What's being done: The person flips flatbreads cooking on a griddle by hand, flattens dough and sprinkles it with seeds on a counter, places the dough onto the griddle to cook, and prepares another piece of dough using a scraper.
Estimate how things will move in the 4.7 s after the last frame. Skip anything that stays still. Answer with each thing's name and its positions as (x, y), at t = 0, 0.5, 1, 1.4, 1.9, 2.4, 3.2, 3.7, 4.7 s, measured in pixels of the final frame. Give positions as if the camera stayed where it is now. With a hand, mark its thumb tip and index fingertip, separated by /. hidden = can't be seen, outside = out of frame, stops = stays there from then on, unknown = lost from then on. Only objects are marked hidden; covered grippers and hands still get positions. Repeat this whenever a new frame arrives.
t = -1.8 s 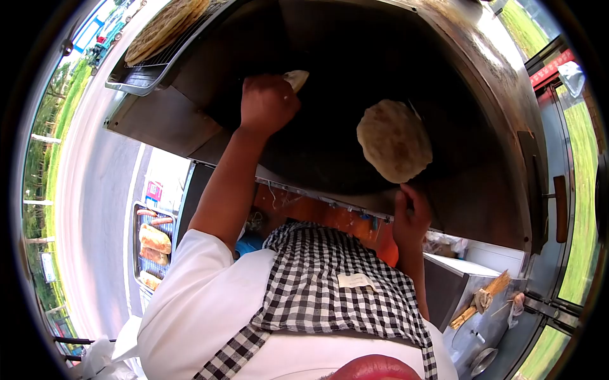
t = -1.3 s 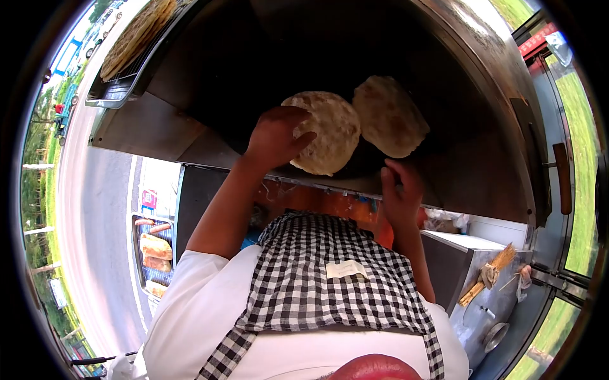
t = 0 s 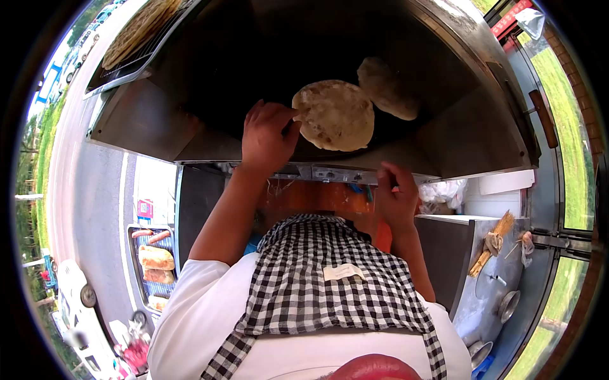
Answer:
round browned flatbread: (333, 115) (339, 111) (339, 111) (344, 104) (341, 97) (355, 85) stops
left hand: (294, 125)/(295, 111) (258, 168)/(260, 163) (310, 145)/(312, 137) (338, 136)/(334, 130) (334, 126)/(325, 122) (287, 170)/(282, 168) (258, 213)/(255, 207) (310, 241)/(303, 242) (383, 295)/(390, 289)
right hand: (382, 175)/(383, 164) (358, 184)/(366, 172) (378, 197)/(384, 186) (419, 223)/(424, 215) (421, 216)/(424, 208) (408, 215)/(412, 207) (368, 249)/(374, 242) (403, 283)/(410, 278) (428, 346)/(433, 343)

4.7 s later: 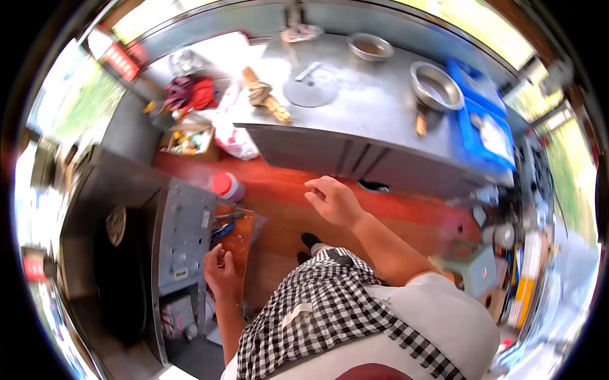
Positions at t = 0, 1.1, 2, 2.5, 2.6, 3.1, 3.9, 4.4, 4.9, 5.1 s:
metal scraper with wooden handle: (421, 119) (421, 119) (422, 115) (427, 105) (435, 96) (436, 93) (463, 94) (492, 123) stops
left hand: (227, 254)/(221, 246) (409, 162)/(409, 151) (428, 125)/(419, 114) (433, 108)/(426, 106) (443, 100)/(436, 97) (441, 92)/(435, 92) (474, 98)/(470, 96) (484, 114)/(483, 111) (478, 118)/(478, 115) (477, 118)/(478, 116)
right hand: (309, 195)/(309, 186) (474, 173)/(474, 170) (469, 133)/(470, 132) (475, 115)/(474, 113) (476, 112)/(475, 109) (481, 110)/(480, 108) (480, 103)/(474, 103) (501, 124)/(497, 123) stops

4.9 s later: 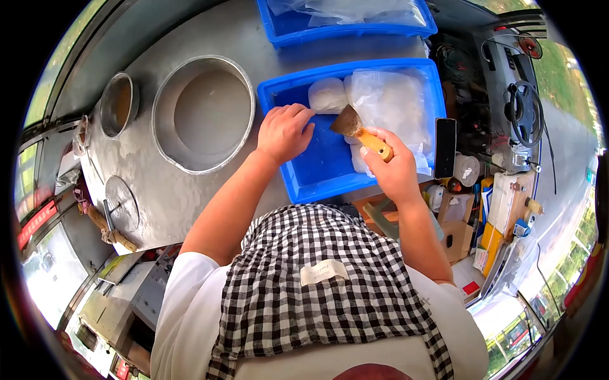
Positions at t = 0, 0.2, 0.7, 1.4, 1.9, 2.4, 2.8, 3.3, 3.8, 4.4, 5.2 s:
metal scraper with wooden handle: (360, 133) (355, 130) (343, 122) (340, 112) (363, 109) (355, 95) (352, 88) (360, 84) (368, 85) (362, 82) (318, 109)
piece of white dough: (327, 95) (327, 95) (327, 95) (327, 95) (327, 95) (327, 95) (327, 95) (325, 96) (325, 96) (321, 98) (276, 106)
left hand: (310, 124)/(311, 115) (310, 124)/(310, 118) (309, 124)/(308, 119) (310, 124)/(307, 120) (310, 123)/(308, 117) (309, 122)/(307, 117) (308, 122)/(307, 117) (310, 124)/(309, 106) (311, 125)/(311, 98) (317, 119)/(299, 87) (268, 95)/(271, 84)
right hand: (365, 151)/(367, 135) (361, 141)/(367, 128) (349, 128)/(357, 119) (346, 117)/(349, 111) (375, 123)/(377, 110) (367, 108)/(367, 95) (363, 96)/(364, 87) (373, 82)/(370, 80) (378, 84)/(374, 81) (371, 80)/(366, 76) (336, 116)/(332, 102)

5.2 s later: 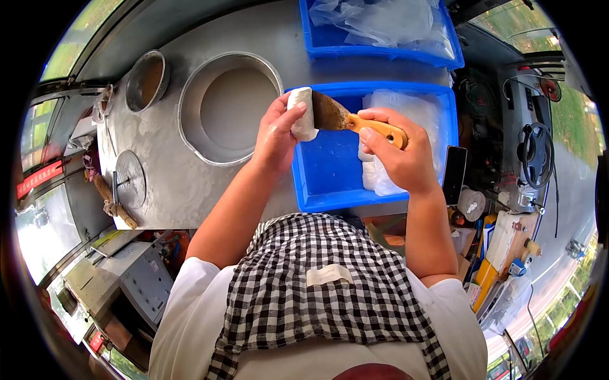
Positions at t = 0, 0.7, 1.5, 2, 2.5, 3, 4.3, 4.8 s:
metal scraper with wooden handle: (353, 122) (302, 106) (249, 102) (220, 102) (192, 142) (163, 181) (172, 179) (168, 175)
piece of white dough: (303, 114) (234, 108) (233, 107) (210, 116) (172, 173) (176, 176) (176, 190) (167, 196)
left hand: (301, 101)/(303, 92) (230, 124)/(228, 96) (218, 102)/(210, 96) (179, 106)/(210, 101) (168, 173)/(157, 169) (180, 177)/(162, 167) (195, 200)/(184, 179) (163, 203)/(151, 189)
right hand: (363, 132)/(361, 119) (315, 109)/(313, 99) (246, 96)/(252, 93) (229, 97)/(229, 91) (197, 143)/(202, 130) (165, 187)/(171, 173) (175, 191)/(177, 177) (179, 200)/(169, 182)

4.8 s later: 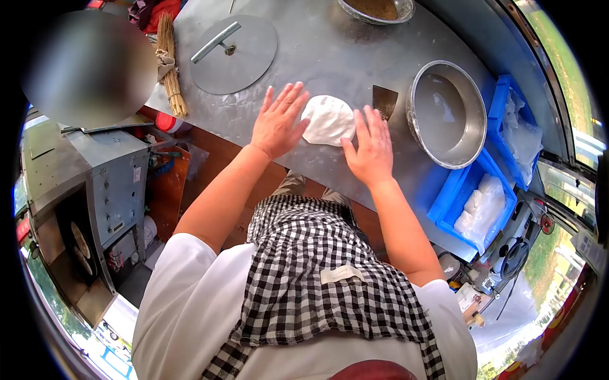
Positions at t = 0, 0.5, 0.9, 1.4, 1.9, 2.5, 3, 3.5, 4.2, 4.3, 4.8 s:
left hand: (306, 121)/(307, 92) (280, 115)/(273, 89) (280, 110)/(273, 85) (281, 112)/(274, 85) (279, 112)/(274, 84) (280, 110)/(274, 82) (280, 109)/(273, 83) (322, 111)/(323, 85) (348, 135)/(359, 102) (345, 146)/(356, 115) (365, 155)/(375, 120)
right hand: (345, 138)/(356, 112) (298, 126)/(309, 95) (307, 102)/(302, 98) (359, 49)/(343, 52) outside (326, 97)/(313, 110) (344, 92)/(326, 97) (372, 117)/(353, 117) (410, 150)/(394, 147) (406, 161)/(390, 159) (405, 156)/(391, 154)

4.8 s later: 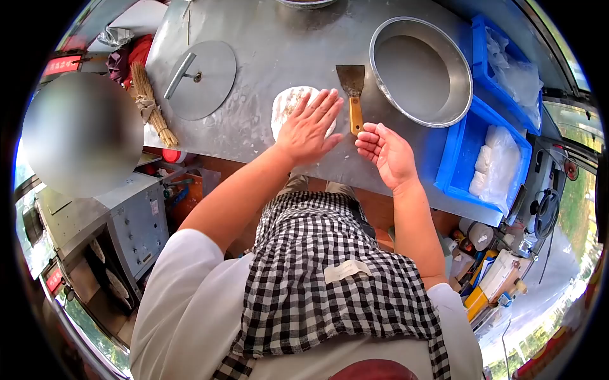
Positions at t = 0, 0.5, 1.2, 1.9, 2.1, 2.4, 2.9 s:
left hand: (340, 136)/(339, 99) (317, 114)/(313, 82) (300, 135)/(290, 99) (293, 143)/(283, 108) (309, 120)/(299, 88) (320, 127)/(315, 95) (307, 163)/(308, 131)
right hand: (381, 125)/(366, 128) (379, 126)/(364, 128) (345, 110)/(331, 114) (318, 91)/(308, 96) (329, 93)/(320, 95) (338, 88)/(325, 88) (325, 101)/(314, 102)

